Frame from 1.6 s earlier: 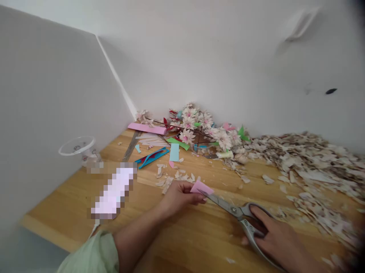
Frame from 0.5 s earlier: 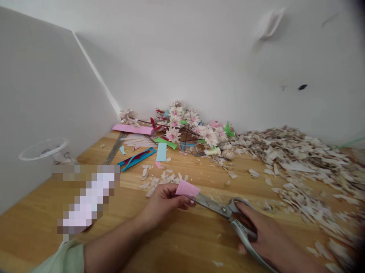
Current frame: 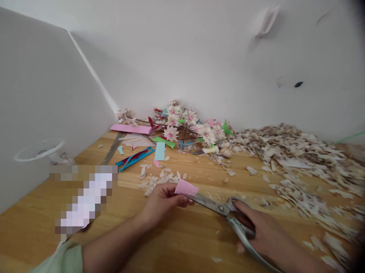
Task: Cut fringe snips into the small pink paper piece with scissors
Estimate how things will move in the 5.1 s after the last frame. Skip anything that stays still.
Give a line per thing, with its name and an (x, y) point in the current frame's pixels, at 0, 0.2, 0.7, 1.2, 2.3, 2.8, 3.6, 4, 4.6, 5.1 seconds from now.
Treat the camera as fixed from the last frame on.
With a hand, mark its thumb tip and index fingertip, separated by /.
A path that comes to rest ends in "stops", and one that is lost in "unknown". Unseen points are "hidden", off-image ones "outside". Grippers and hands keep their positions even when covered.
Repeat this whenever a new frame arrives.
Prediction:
left hand: (191, 198)/(193, 195) (191, 199)/(193, 195) (193, 199)/(193, 196) (194, 201)/(194, 197) (194, 199)/(194, 197) (194, 198)/(193, 197) (196, 204)/(195, 198) stops
right hand: (237, 240)/(228, 215) (237, 242)/(228, 214) (236, 241)/(231, 216) (239, 240)/(234, 217) (240, 240)/(230, 215) (236, 239)/(233, 218) (244, 244)/(230, 213) (242, 242)/(232, 220) (239, 244)/(236, 221) (243, 242)/(233, 217)

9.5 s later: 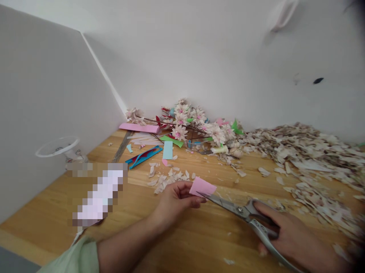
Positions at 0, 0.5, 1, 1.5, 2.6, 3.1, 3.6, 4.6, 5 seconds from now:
right hand: (262, 236)/(249, 216) (260, 238)/(248, 221) (264, 241)/(246, 215) (261, 244)/(244, 212) (259, 243)/(247, 221) (260, 248)/(244, 211) unknown

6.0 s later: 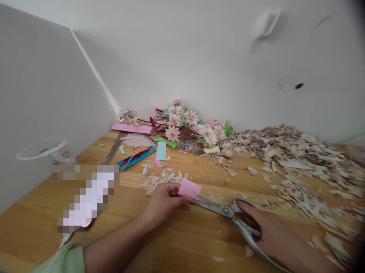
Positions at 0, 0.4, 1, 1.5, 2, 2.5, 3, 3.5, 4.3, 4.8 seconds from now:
small pink paper piece: (190, 189) (189, 188) (190, 187) (190, 188) (190, 187) (190, 187) (190, 184) stops
left hand: (198, 201)/(194, 195) (196, 202)/(194, 195) (196, 200)/(194, 190) (194, 197)/(192, 189) (194, 197)/(192, 188) (194, 197)/(192, 188) (193, 194)/(192, 186) (192, 193)/(191, 182) stops
right hand: (249, 240)/(233, 214) (247, 239)/(236, 221) (244, 237)/(240, 222) (246, 237)/(236, 211) (246, 239)/(237, 217) (248, 236)/(240, 221) (252, 241)/(233, 206) (249, 237)/(233, 207) (247, 237)/(234, 214) (246, 238)/(234, 209)

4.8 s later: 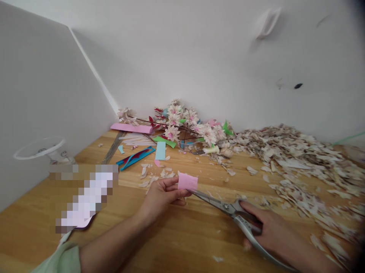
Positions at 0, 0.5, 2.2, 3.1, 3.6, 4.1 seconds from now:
large silver scissors: (231, 209) (232, 209) hidden (230, 186) stops
small pink paper piece: (188, 182) (188, 182) (207, 223) (214, 206) stops
left hand: (191, 192)/(189, 180) (191, 192)/(189, 179) (207, 239)/(207, 212) (86, 207)/(71, 198) (82, 205)/(64, 196) unknown

